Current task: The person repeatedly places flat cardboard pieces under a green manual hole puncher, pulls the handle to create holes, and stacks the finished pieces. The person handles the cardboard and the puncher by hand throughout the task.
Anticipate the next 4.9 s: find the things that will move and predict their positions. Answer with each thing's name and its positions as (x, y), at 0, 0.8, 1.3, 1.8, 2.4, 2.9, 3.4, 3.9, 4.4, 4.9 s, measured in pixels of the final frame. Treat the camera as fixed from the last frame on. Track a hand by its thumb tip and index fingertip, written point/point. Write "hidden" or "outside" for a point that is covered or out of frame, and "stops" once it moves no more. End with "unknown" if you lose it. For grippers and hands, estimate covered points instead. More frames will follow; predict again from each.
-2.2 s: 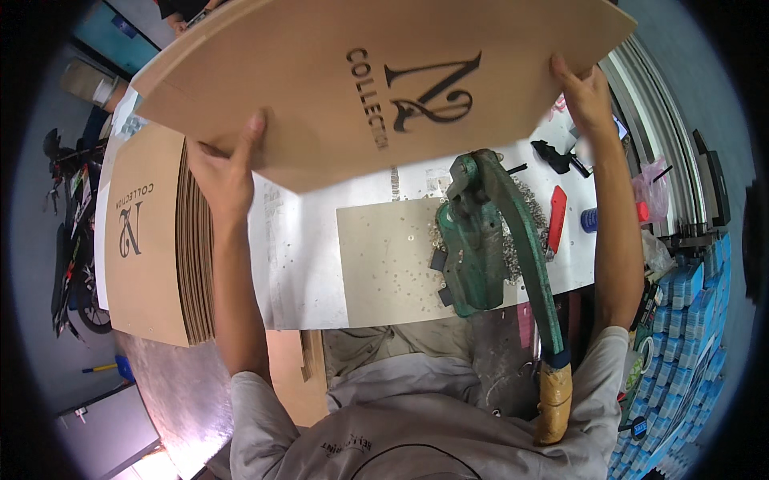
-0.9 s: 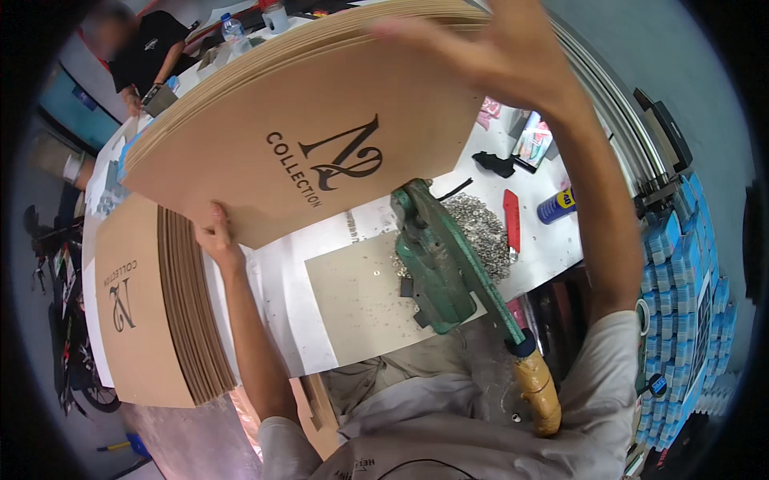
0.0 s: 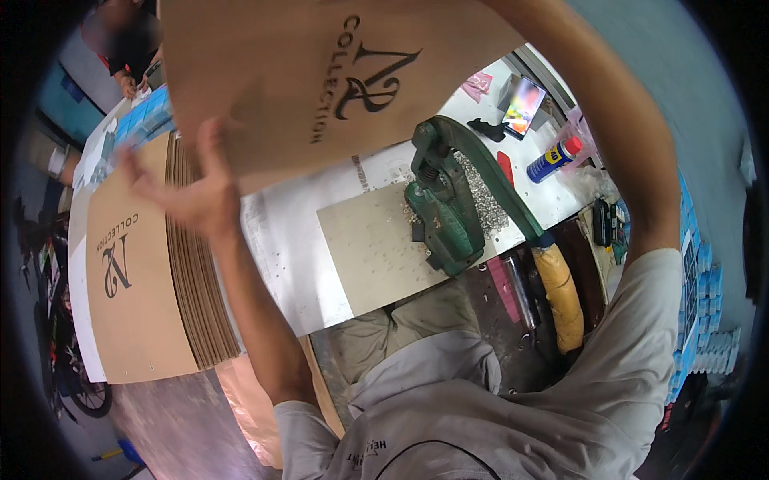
stack of brown printed paper bags: (324, 78) (321, 67) (355, 72) (321, 84) (308, 93) (329, 92) (339, 92) (336, 92) (327, 88) (325, 89)
left hand: (205, 129)/(141, 157) (289, 5)/outside (294, 41)/(289, 13) (233, 47)/(207, 50) (157, 63)/(160, 68) (191, 55)/(192, 58) (207, 52)/(185, 32) (221, 56)/(205, 34) (232, 46)/(215, 25) (249, 36)/(228, 18)
right hand: outside (461, 27)/(487, 26) outside (399, 7)/outside outside outside (443, 9)/outside (436, 3)/outside (431, 3)/outside (417, 1)/outside

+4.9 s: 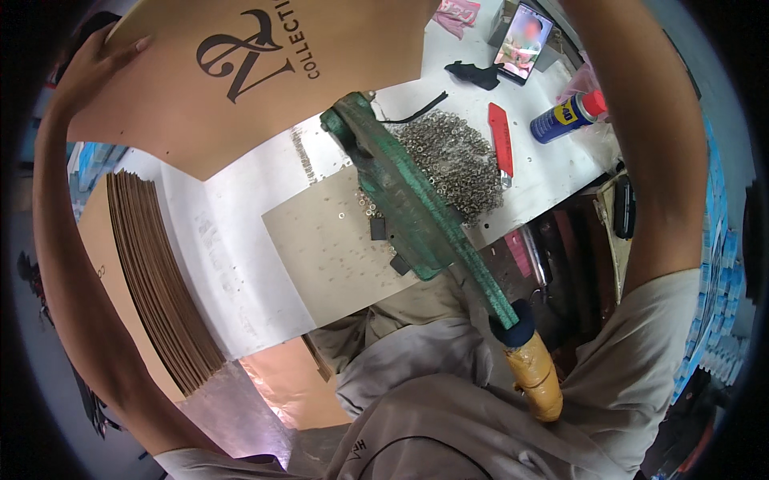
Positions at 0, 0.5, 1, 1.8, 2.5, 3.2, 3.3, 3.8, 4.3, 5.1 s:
stack of brown printed paper bags: (246, 66) (248, 68) (264, 49) outside (135, 38) (147, 33) (147, 32) (199, 63) (249, 76) (285, 96)
left hand: (141, 46)/(125, 32) (157, 33)/(145, 10) (188, 13)/outside (78, 140)/(85, 135) unknown

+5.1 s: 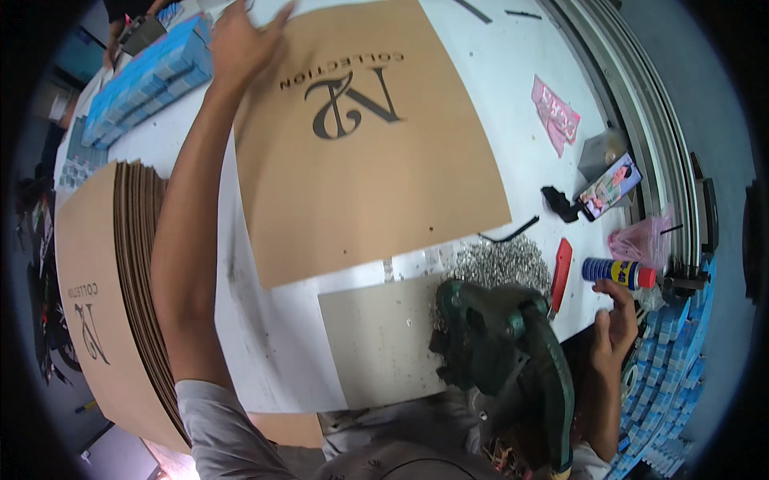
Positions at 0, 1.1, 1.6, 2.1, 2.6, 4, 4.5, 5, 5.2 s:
stack of brown printed paper bags: (361, 138) (363, 174) (346, 185) (351, 211) (358, 199) (255, 265) stops
single brown printed paper bag: hidden hidden hidden hidden hidden (348, 198) (351, 204) (370, 226) (375, 233)
left hand: (299, 18)/(256, 2) (355, 239)/(326, 188) (256, 233)/(256, 206) (249, 276)/(247, 237) (245, 281)/(249, 244) (404, 272)/(401, 227) (390, 255)/(415, 239) (431, 283)/(446, 265) (448, 301)/(451, 283)
right hand: (593, 308)/(602, 282) (513, 275)/(515, 255) (487, 163)/(454, 156) (464, 182)/(447, 163) (456, 192)/(451, 162) (487, 282)/(487, 266) (479, 275)/(479, 254) (504, 250)/(492, 245) (516, 254)/(498, 252)

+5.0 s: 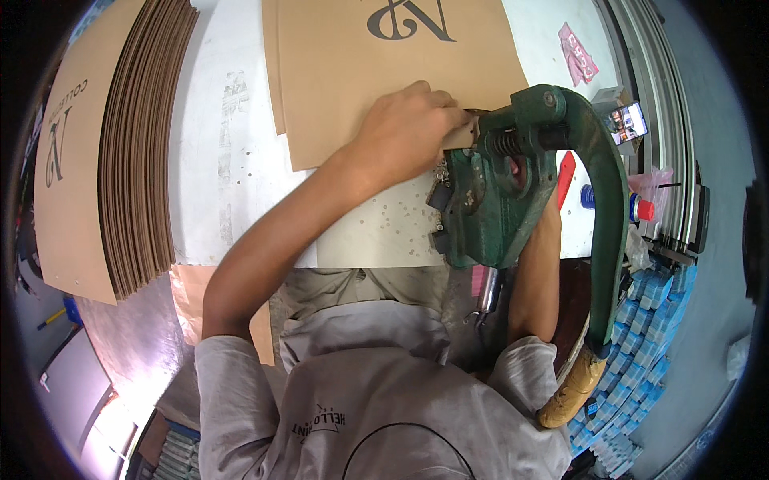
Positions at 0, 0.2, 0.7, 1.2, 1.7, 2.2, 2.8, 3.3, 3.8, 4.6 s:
single brown printed paper bag: (396, 60) (398, 69) (397, 52) (412, 50) (397, 29) (402, 37) (409, 33) (408, 36) (442, 48) (462, 76)
left hand: (444, 131)/(462, 118) (457, 157)/(463, 140) (452, 157)/(449, 140) (448, 157)/(452, 136) (411, 147)/(437, 121) (363, 134)/(423, 107) (350, 136)/(397, 115) (357, 132)/(393, 110) (415, 139)/(452, 116) (465, 161)/(465, 138)
right hand: (516, 138)/(503, 133) (525, 148)/(507, 142) (503, 159)/(505, 154) (465, 355)/(483, 285) (505, 179)/(504, 163) (497, 190)/(506, 158) (498, 173)/(503, 157) (486, 153)/(490, 142) (525, 134)/(506, 129) (491, 331)/(504, 268)

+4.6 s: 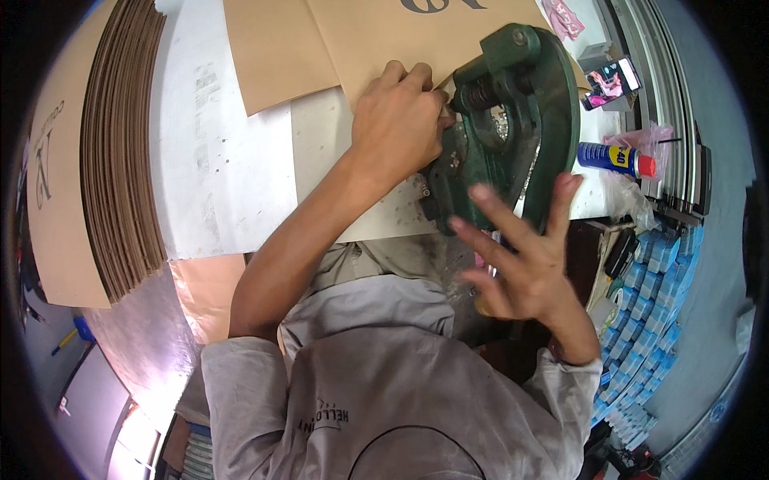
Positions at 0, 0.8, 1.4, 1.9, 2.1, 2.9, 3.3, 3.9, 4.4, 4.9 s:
single brown printed paper bag: (427, 34) outside (313, 26) (324, 32) (326, 33) (336, 36) (341, 32) (344, 31) (343, 31) (359, 48)
left hand: (442, 119)/(439, 97) (360, 5)/outside (358, 73)/(355, 43) (365, 83)/(392, 61) (369, 84)/(395, 67) (381, 84)/(414, 57) (383, 88)/(413, 61) (384, 88)/(415, 62) (383, 86)/(418, 62) (434, 118)/(435, 96)
right hand: (485, 296)/(491, 225) (505, 137)/(513, 128) (501, 129)/(505, 117) (480, 122)/(479, 103) (465, 116)/(462, 100) (486, 102)/(478, 93) (486, 121)/(490, 103) (477, 125)/(477, 105) (477, 103)/(473, 85) (496, 100)/(486, 93)

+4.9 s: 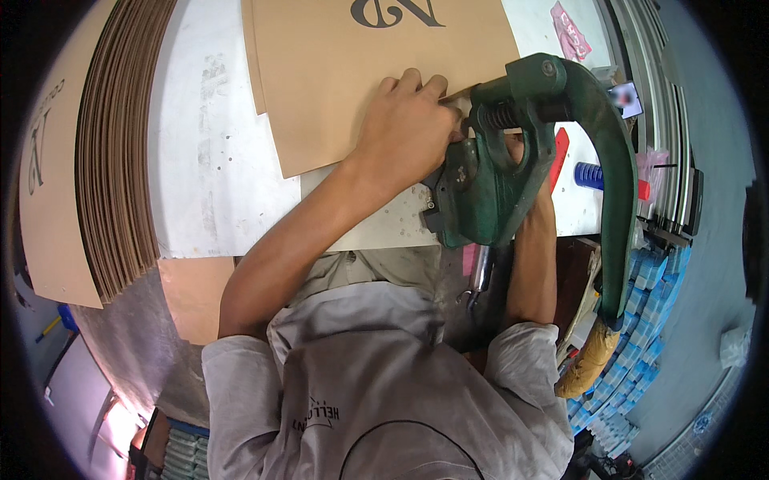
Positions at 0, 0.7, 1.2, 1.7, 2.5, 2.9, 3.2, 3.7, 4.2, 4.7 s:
single brown printed paper bag: (384, 54) (388, 13) (388, 7) outside outside (421, 12) (435, 20) (451, 33) (451, 31) outside
green hand press with yellow-wrapped lever: (538, 154) (538, 154) (538, 154) (538, 154) (538, 154) (538, 154) (538, 154) (538, 154) (519, 167) (506, 146)
left hand: (450, 134)/(454, 112) (467, 124)/(462, 116) (465, 107)/(458, 93) (418, 102)/(421, 67) (336, 107)/(372, 79) (378, 113)/(418, 87) (432, 126)/(443, 103) (449, 139)/(449, 119) (450, 138)/(444, 119) (357, 47)/(375, 25)
right hand: (508, 122)/(499, 114) (534, 226)/(540, 161) (491, 283)/(473, 207) (445, 226)/(427, 163) (473, 128)/(471, 100) (491, 108)/(480, 98) (501, 109)/(482, 104) (496, 133)/(486, 134) (473, 312)/(489, 246) (542, 154)/(542, 130)

